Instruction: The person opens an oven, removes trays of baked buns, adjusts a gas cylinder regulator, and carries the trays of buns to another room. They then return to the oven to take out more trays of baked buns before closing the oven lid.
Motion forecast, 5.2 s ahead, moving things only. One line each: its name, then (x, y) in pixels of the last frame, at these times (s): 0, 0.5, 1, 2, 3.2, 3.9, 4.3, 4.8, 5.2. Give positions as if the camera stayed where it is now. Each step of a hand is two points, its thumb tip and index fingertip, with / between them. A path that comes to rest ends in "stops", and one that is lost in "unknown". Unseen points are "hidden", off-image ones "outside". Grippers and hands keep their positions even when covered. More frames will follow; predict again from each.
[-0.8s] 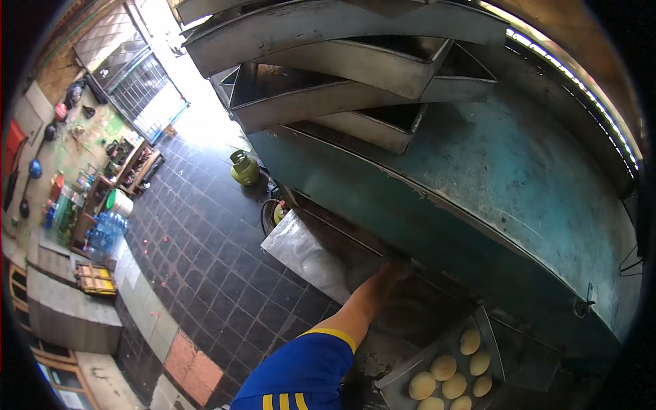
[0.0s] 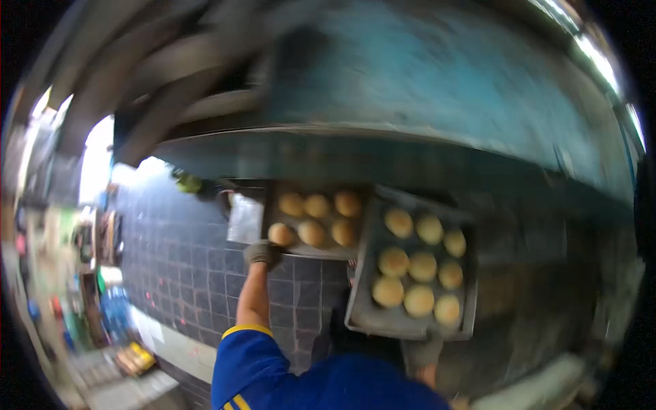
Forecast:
dark metal tray of nine buns: (418, 266) (411, 249) (411, 228) hidden hidden hidden hidden hidden hidden
silver metal tray of buns: (316, 211) (286, 220) (287, 219) hidden hidden hidden hidden hidden hidden
light gray metal tray of nine buns: hidden hidden hidden hidden (512, 252) (531, 281) (557, 309) (566, 302) (561, 261)
dark metal tray of nine buns: hidden hidden hidden hidden hidden hidden hidden (557, 235) (529, 242)
left hand: (281, 249)/(272, 250) (257, 273)/(247, 264) (290, 253)/(303, 261) (431, 292)/(428, 290) (489, 286)/(489, 287) (503, 265)/(503, 263) (549, 216)/(547, 213) (548, 270)/(546, 267) (526, 287)/(521, 283)
right hand: (414, 321)/(420, 312) (430, 301)/(425, 292) (432, 266)/(420, 265) (509, 243)/(501, 244) (534, 298)/(530, 284) (553, 296)/(551, 293) (559, 348)/(558, 349) (562, 343)/(562, 345) (564, 300)/(562, 299)

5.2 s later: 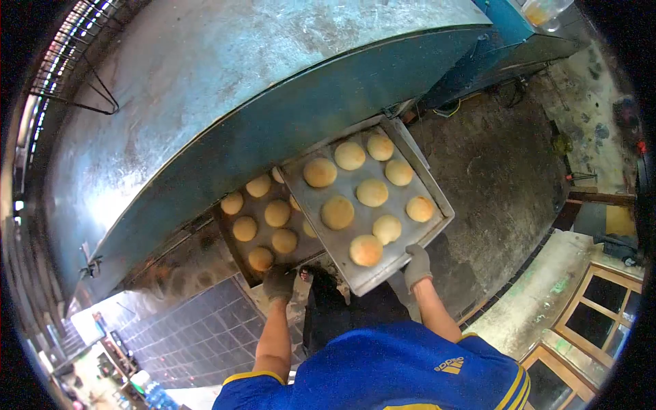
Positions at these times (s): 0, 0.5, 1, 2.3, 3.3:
light gray metal tray of nine buns: (368, 197) (352, 168) (339, 156) hidden hidden
dark metal tray of nine buns: (274, 217) (253, 229) (238, 214) hidden hidden
long hinged metal oven door: (213, 251) (213, 251) (213, 251) (182, 239) (186, 239)
left hand: (295, 271)/(289, 267) (274, 280)/(271, 284) (256, 240)/(259, 232) (137, 262)/(135, 251) (265, 365)/(265, 360)
right hand: (409, 246)/(405, 246) (379, 209)/(374, 207) (357, 192)/(355, 189) (166, 244)/(168, 251) (301, 289)/(305, 281)

